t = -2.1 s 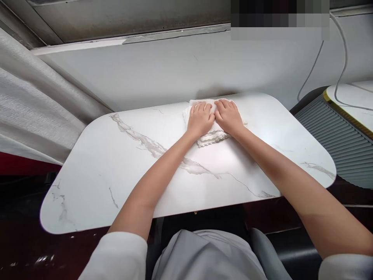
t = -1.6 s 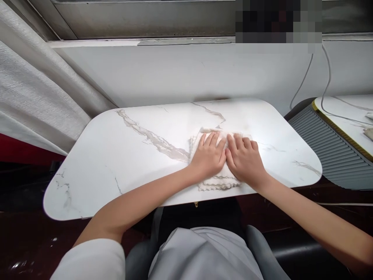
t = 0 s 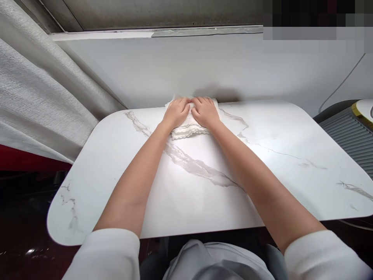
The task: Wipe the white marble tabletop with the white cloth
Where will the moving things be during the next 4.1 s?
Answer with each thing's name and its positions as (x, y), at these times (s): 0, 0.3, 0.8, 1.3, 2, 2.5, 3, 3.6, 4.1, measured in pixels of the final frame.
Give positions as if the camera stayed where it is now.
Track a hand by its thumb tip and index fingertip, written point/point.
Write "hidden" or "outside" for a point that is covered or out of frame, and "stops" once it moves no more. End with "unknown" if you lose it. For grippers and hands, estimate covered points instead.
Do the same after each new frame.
white cloth: (191, 117) (182, 118) (181, 150) (163, 212) (148, 152) (156, 125) (148, 119) (125, 124) (117, 141)
left hand: (188, 105)/(193, 104) (180, 107)/(184, 105) (175, 137)/(180, 131) (155, 195)/(163, 177) (140, 138)/(145, 132) (150, 115)/(154, 111) (141, 107)/(146, 104) (117, 112)/(123, 109) (107, 129)/(114, 122)
right hand: (194, 107)/(190, 104) (185, 108)/(182, 105) (180, 141)/(179, 127) (157, 210)/(154, 173) (147, 149)/(150, 131) (157, 121)/(161, 109) (147, 111)/(152, 105) (118, 126)/(121, 113) (104, 149)/(110, 131)

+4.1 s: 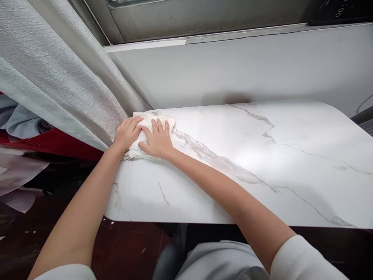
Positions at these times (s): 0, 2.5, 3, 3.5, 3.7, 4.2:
white cloth: (147, 137) (148, 167) (146, 169) (146, 169) (142, 180) (132, 187)
left hand: (139, 125)/(144, 120) (138, 154)/(140, 146) (138, 155)/(139, 146) (137, 158)/(139, 146) (131, 167)/(136, 154) (125, 171)/(128, 158)

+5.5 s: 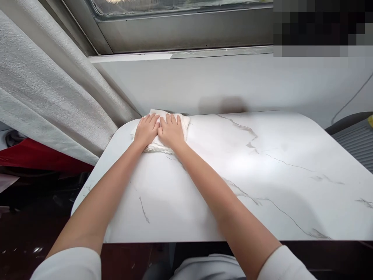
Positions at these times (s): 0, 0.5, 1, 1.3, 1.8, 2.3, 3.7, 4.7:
white cloth: (164, 132) (154, 168) (166, 210) (190, 196) (193, 141) (208, 125) (283, 215) (253, 127)
left hand: (157, 122)/(160, 117) (148, 157)/(150, 146) (162, 196)/(164, 172) (186, 181)/(188, 161) (187, 131)/(188, 123) (205, 115)/(204, 109) (286, 205)/(277, 179) (254, 116)/(250, 112)
right hand: (160, 126)/(161, 118) (151, 162)/(152, 147) (165, 204)/(161, 179) (190, 189)/(186, 167) (194, 133)/(190, 122) (211, 115)/(206, 110) (287, 199)/(274, 175) (258, 115)/(247, 110)

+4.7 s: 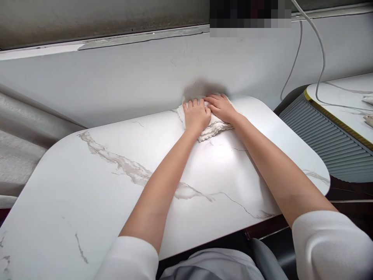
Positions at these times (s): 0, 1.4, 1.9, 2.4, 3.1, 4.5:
white cloth: (209, 118) (292, 184) (284, 147) (245, 113) (250, 114) (266, 190)
left hand: (205, 107)/(203, 103) (307, 180)/(293, 154) (284, 137)/(277, 124) (243, 103)/(244, 97) (252, 107)/(248, 100) (269, 186)/(262, 160)
right hand: (210, 105)/(201, 101) (304, 170)/(285, 150) (281, 128)/(267, 120) (246, 98)/(236, 94) (254, 103)/(245, 97) (268, 175)/(253, 153)

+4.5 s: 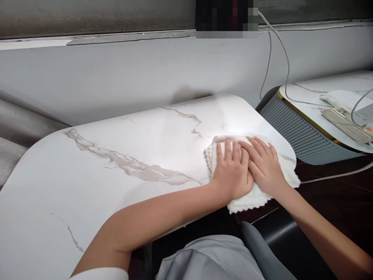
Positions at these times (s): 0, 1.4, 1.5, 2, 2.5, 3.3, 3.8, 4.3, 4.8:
white cloth: (248, 172) (203, 112) (202, 113) (191, 116) (202, 141) (183, 202) (166, 154) (159, 124) (144, 124)
left hand: (250, 168)/(244, 147) (199, 102)/(202, 98) (198, 103)/(201, 99) (187, 107)/(187, 100) (200, 135)/(196, 122) (177, 189)/(179, 166) (158, 140)/(159, 130) (151, 112)/(154, 107) (135, 112)/(138, 107)
right hand: (249, 159)/(237, 142) (203, 96)/(201, 95) (202, 96)/(200, 95) (190, 101)/(188, 99) (199, 128)/(197, 121) (183, 186)/(177, 166) (163, 142)/(160, 130) (157, 112)/(155, 108) (140, 112)/(142, 109)

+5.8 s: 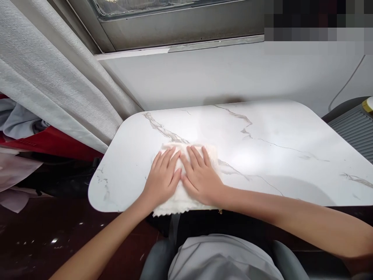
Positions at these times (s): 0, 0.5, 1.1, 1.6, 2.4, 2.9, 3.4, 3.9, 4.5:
white cloth: (184, 178) (154, 184) (165, 127) (157, 119) (134, 145) (122, 192) (134, 153) (148, 123) (161, 120)
left hand: (178, 168)/(181, 153) (146, 171)/(150, 157) (161, 119)/(164, 113) (153, 111)/(156, 106) (130, 136)/(135, 128) (107, 184)/(117, 166) (128, 144)/(133, 135) (142, 116)/(146, 112) (155, 112)/(160, 108)
right hand: (181, 175)/(180, 154) (146, 180)/(144, 165) (172, 116)/(168, 113) (162, 109)/(159, 108) (137, 136)/(135, 129) (109, 195)/(107, 183) (130, 148)/(127, 140) (145, 119)/(142, 114) (159, 116)/(157, 109)

